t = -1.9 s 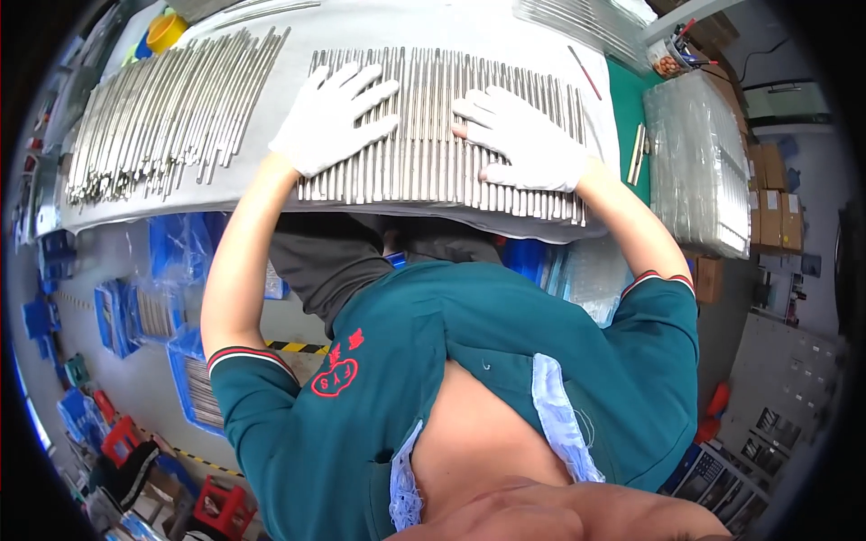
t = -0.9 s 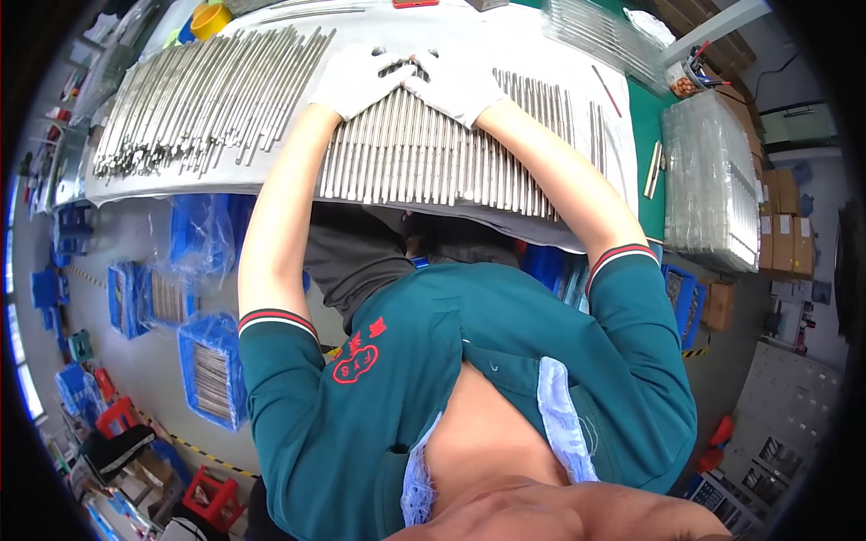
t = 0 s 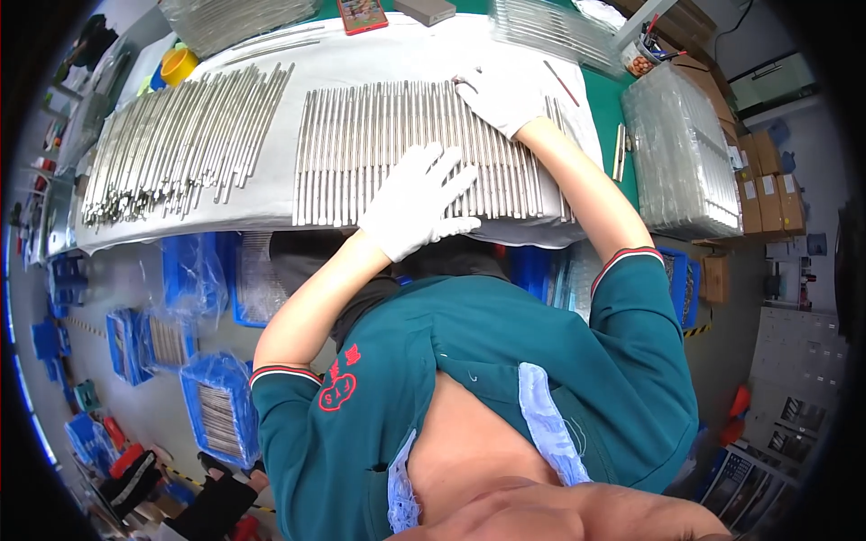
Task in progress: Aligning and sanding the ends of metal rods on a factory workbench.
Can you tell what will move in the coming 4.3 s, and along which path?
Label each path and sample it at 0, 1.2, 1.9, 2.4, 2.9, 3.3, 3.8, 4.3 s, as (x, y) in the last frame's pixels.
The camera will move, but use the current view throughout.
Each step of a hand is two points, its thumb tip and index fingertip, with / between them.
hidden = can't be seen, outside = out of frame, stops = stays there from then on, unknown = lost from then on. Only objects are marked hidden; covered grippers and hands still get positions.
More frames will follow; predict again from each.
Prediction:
right hand: (460, 82)/(463, 68) (546, 131)/(548, 117) (497, 94)/(501, 86) (475, 95)/(479, 86) (466, 96)/(468, 88) (454, 94)/(456, 86) (440, 92)/(439, 83) (423, 91)/(423, 82)

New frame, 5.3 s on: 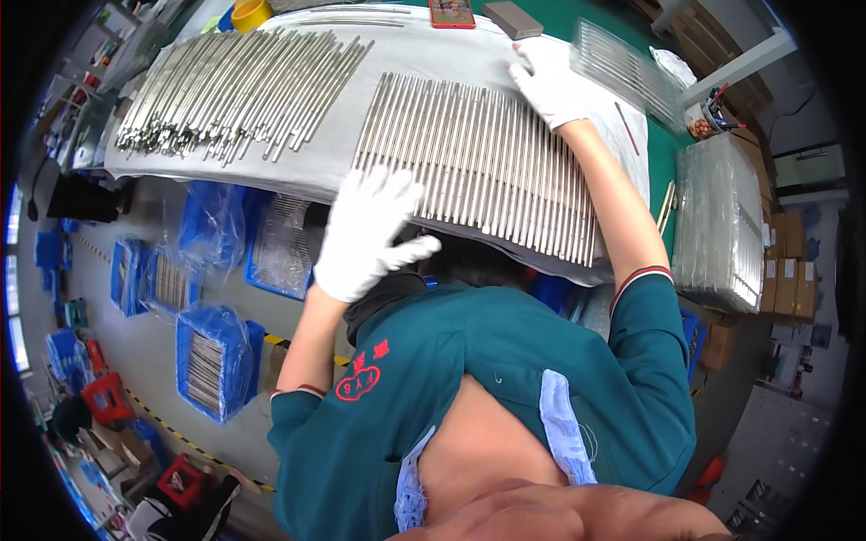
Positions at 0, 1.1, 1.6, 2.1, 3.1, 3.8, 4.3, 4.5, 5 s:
row of metal rods: (476, 160) (467, 156) (457, 154) (450, 157) (453, 154) (453, 151) (463, 153) (469, 158) (479, 164)
gray-brown sanding block: (513, 19) (459, 109) (459, 111) (439, 120) (457, 127) (490, 77) (512, 51) (512, 60) (512, 60)
left hand: (433, 245)/(415, 186) (394, 221)/(398, 174) (406, 229)/(392, 180) (407, 217)/(398, 183) (412, 220)/(398, 183) (412, 220)/(394, 181) (406, 246)/(390, 180) (403, 232)/(388, 180) (413, 221)/(397, 149)
right hand: (508, 66)/(516, 50) (478, 124)/(489, 79) (481, 137)/(469, 90) (463, 144)/(437, 101) (487, 155)/(464, 105) (510, 109)/(510, 61) (539, 60)/(547, 38) (556, 90)/(572, 49) (539, 203)/(547, 157)

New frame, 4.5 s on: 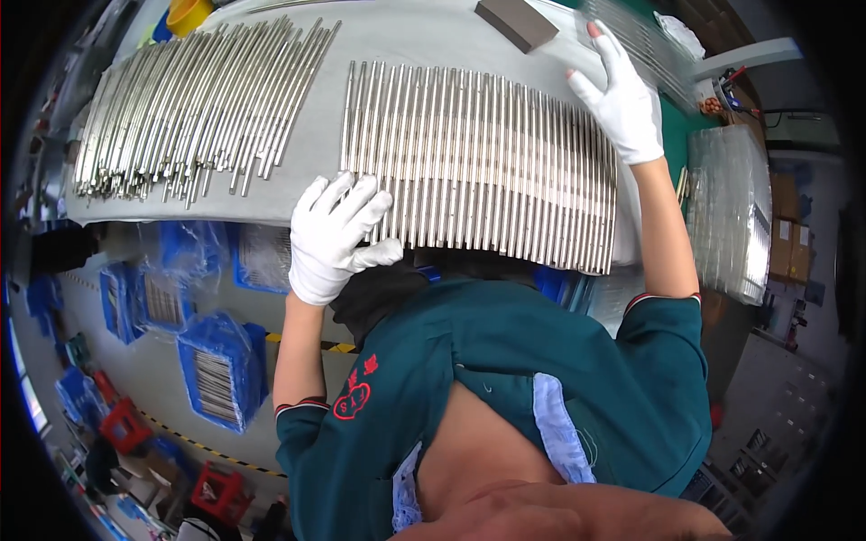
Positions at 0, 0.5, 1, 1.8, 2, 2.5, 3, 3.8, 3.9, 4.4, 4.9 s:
row of metal rods: (476, 161) (484, 161) (489, 162) stops
left hand: (406, 253)/(381, 192) (414, 231)/(386, 151) (461, 238)/(432, 155) (581, 268)/(582, 271) (586, 260)/(583, 273) (582, 263)/(577, 271) (576, 257)/(576, 263) (568, 252)/(565, 255) stops
right hand: (569, 70)/(590, 23) (552, 200)/(559, 148) (484, 255)/(501, 176) (601, 250)/(610, 198) (595, 250)/(606, 207) (589, 251)/(601, 208) (591, 249)/(600, 209) (589, 201)/(594, 167) stops

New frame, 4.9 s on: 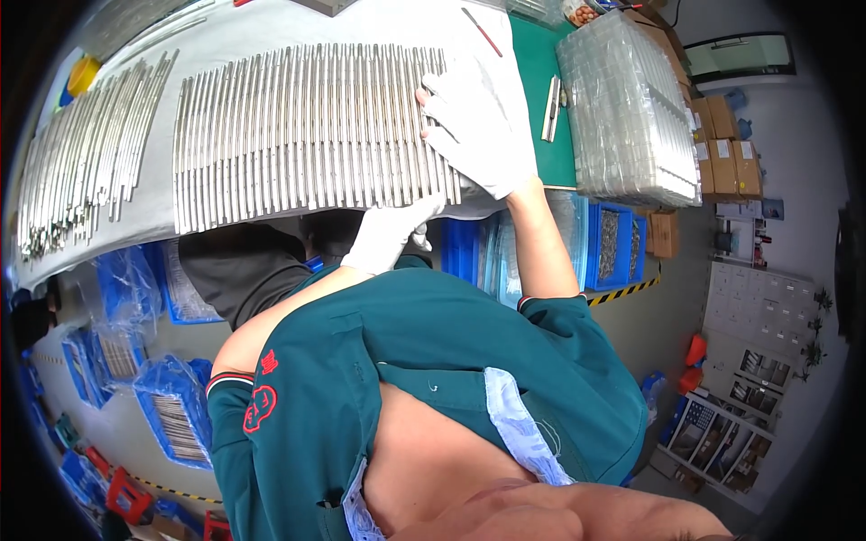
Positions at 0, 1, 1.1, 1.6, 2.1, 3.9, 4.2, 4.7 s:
left hand: (431, 201)/(436, 210) (419, 205)/(424, 211) (413, 198)/(419, 211) (413, 213)/(421, 203) (409, 198)/(410, 217) (380, 186)/(381, 212) (376, 193)/(376, 219) (369, 193)/(367, 218)
right hand: (434, 131)/(426, 94) (431, 133)/(417, 105) (430, 134)/(417, 106) (430, 133)/(419, 105) (394, 125)/(380, 89) (392, 124)/(378, 90) (373, 134)/(364, 87) (374, 129)/(358, 94)

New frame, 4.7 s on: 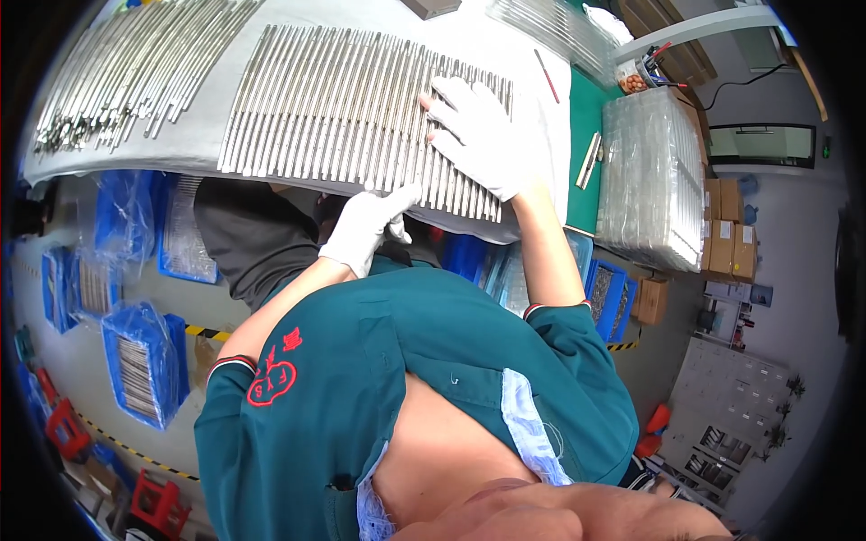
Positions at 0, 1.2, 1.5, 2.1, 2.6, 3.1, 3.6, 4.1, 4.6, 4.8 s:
left hand: (413, 192)/(404, 214) (402, 183)/(391, 208) (397, 184)/(390, 210) (383, 175)/(376, 208) (389, 177)/(383, 210) (373, 173)/(367, 206) (360, 167)/(357, 201) (355, 169)/(348, 201) stops
right hand: (435, 134)/(429, 97) (418, 139)/(409, 98) (417, 140)/(406, 99) (416, 140)/(403, 104) (420, 139)/(403, 103) (420, 138)/(404, 103) (396, 138)/(379, 89) (392, 145)/(373, 96) (391, 145)/(374, 98) unknown

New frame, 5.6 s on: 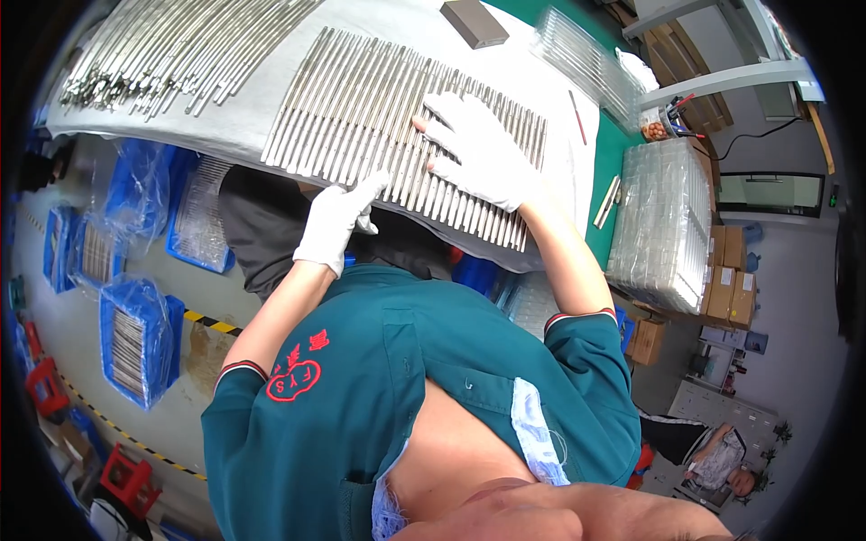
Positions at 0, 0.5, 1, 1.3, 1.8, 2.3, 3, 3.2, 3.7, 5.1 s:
left hand: (382, 175)/(369, 206) (375, 175)/(360, 201) (368, 170)/(357, 196) (366, 169)/(358, 193) (365, 171)/(361, 193) (358, 188)/(358, 204) (139, 74)/(158, 49) (153, 56)/(178, 66) (347, 202)/(345, 217) (347, 174)/(333, 203)

